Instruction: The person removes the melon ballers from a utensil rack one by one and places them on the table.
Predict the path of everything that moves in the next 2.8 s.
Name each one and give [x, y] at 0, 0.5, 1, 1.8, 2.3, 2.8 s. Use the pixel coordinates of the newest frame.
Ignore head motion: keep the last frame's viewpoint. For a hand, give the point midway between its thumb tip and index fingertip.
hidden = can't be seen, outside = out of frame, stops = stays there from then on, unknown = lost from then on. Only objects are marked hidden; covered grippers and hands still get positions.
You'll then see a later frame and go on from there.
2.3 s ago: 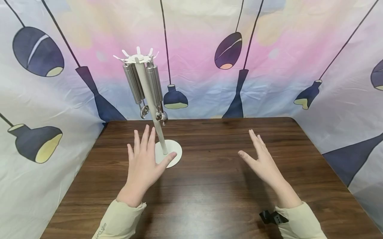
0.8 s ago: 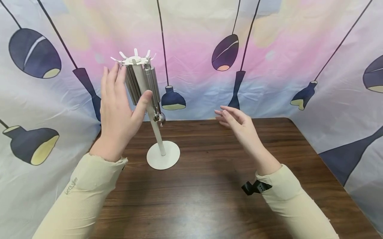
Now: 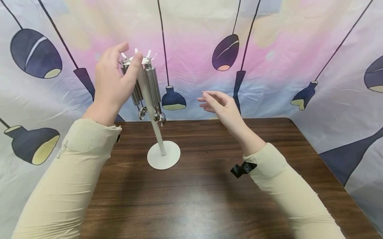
steel melon baller with small oval scoop: [152, 96] [152, 96] [152, 96] [151, 95] [153, 91] [167, 92]
left hand: [129, 48] [131, 55] [132, 56] [132, 53] [118, 46] [118, 50]
right hand: [198, 94] [183, 92] [162, 90] [143, 88] [146, 85] [159, 84]

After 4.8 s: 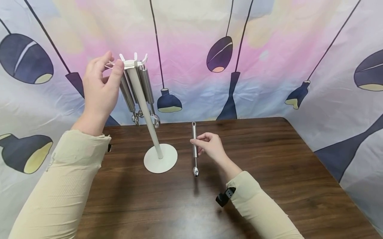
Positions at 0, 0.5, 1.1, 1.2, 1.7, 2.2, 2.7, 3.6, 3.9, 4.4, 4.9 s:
steel melon baller with small oval scoop: [195, 148] [194, 155] [196, 162] [195, 163] [196, 165] [195, 166] stops
left hand: [111, 56] [110, 57] [111, 56] [111, 56] [112, 57] [111, 57] [111, 56] [107, 59] [107, 62] [108, 63] [109, 65]
right hand: [189, 140] [188, 148] [189, 154] [189, 156] [189, 159] [188, 160] [189, 160] [189, 159] [190, 158] [187, 154] [186, 145]

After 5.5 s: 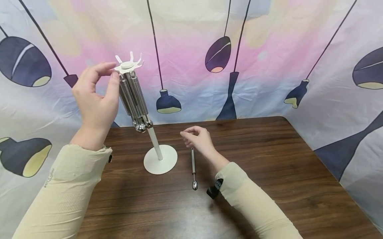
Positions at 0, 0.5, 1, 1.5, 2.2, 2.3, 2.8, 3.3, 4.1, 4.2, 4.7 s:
steel melon baller with small oval scoop: [139, 100] [139, 100] [139, 100] [139, 100] [144, 99] [144, 99] [148, 95] [159, 97] [182, 126] [183, 130] [192, 144]
left hand: [110, 67] [111, 68] [107, 65] [103, 63] [105, 63] [104, 62] [101, 60] [101, 62] [104, 65] [104, 65] [107, 68]
right hand: [177, 133] [166, 122] [152, 108] [141, 102] [138, 101] [138, 100] [141, 98] [152, 99] [175, 125] [178, 128] [186, 142]

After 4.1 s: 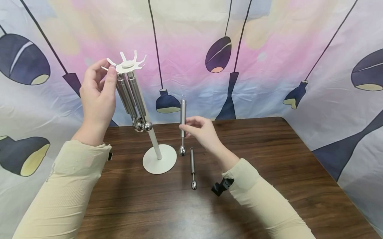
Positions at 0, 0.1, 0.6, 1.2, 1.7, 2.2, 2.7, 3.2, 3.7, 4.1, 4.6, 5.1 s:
steel melon baller with small oval scoop: [183, 125] [185, 130] [192, 144] [199, 154] [200, 162] [200, 164] [199, 166] stops
right hand: [176, 124] [178, 128] [186, 142] [194, 153] [195, 159] [194, 162] [193, 164] [193, 164] [193, 162] [192, 156] [186, 146] [178, 134]

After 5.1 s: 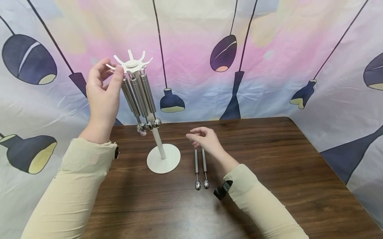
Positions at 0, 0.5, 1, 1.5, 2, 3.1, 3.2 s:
steel melon baller with round scoop: [150, 99] [150, 99] [150, 99] [150, 99] [148, 100] [163, 101] [166, 104]
right hand: [183, 133] [174, 122] [159, 111] [147, 103] [145, 101] [157, 105] [160, 107]

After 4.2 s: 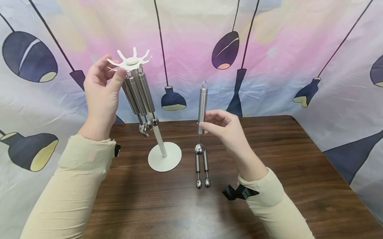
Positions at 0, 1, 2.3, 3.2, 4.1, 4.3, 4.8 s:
steel melon baller with round scoop: [202, 118] [222, 139] [218, 159] [215, 166] stops
right hand: [196, 121] [217, 140] [213, 158] [210, 164] stops

